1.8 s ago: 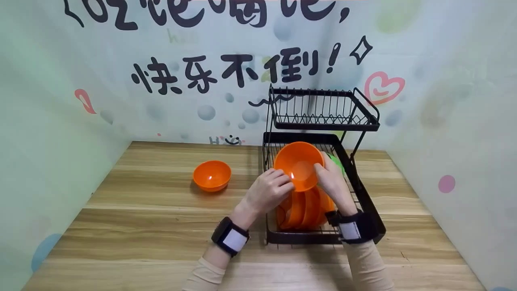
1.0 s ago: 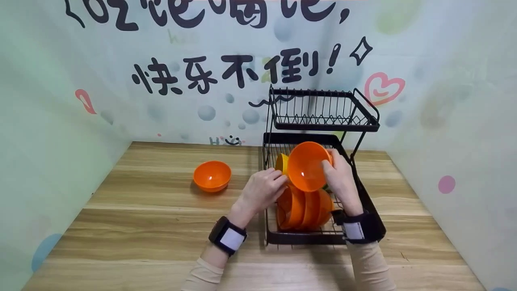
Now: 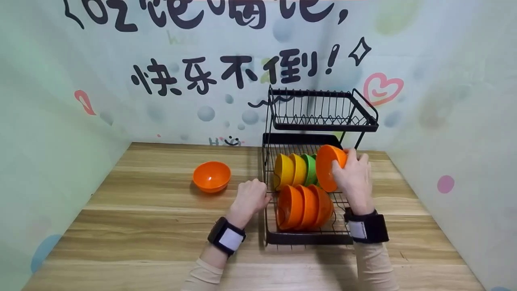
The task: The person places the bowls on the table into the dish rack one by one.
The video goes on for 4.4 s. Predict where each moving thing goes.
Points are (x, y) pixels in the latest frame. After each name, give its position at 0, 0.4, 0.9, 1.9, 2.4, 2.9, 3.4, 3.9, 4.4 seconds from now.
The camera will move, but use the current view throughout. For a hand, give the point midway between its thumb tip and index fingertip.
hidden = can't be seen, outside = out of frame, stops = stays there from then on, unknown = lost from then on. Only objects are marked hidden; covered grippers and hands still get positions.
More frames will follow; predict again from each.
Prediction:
orange plastic bowl: (330, 167) (340, 174) (339, 188) (335, 202) (333, 204) (333, 205) stops
left hand: (263, 190) (263, 190) (264, 190) (264, 190) (265, 190) (264, 191) (264, 190) (257, 181) (238, 174)
right hand: (339, 150) (345, 155) (342, 168) (327, 178) (325, 181) (325, 183) (324, 181) (326, 175) (324, 172)

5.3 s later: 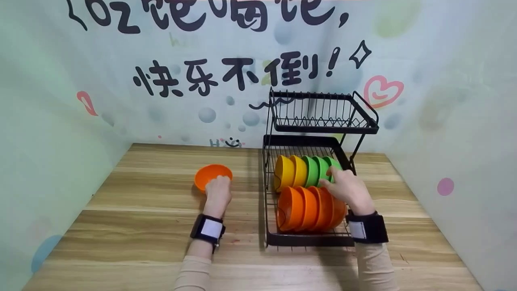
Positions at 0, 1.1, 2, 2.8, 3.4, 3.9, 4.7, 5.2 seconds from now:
orange plastic bowl: (213, 177) (226, 168) (263, 161) (287, 170) (296, 171) (299, 172) (304, 170) (311, 170)
left hand: (224, 182) (232, 174) (261, 172) (280, 180) (287, 182) (288, 182) (289, 179) (282, 177)
right hand: (323, 174) (324, 173) (312, 161) (309, 155) (308, 156) (308, 156) (314, 152) (321, 150)

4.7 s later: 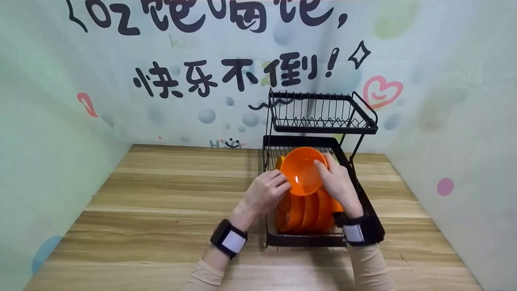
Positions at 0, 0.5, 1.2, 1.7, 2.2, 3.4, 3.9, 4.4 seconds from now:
orange plastic bowl: (304, 171) (310, 170) (328, 167) (344, 168) (353, 180) (348, 203) (345, 205) (342, 206)
left hand: (288, 179) (281, 177) (265, 184) (263, 189) stops
right hand: (314, 152) (320, 150) (337, 147) (351, 146) (352, 156) (337, 179) stops

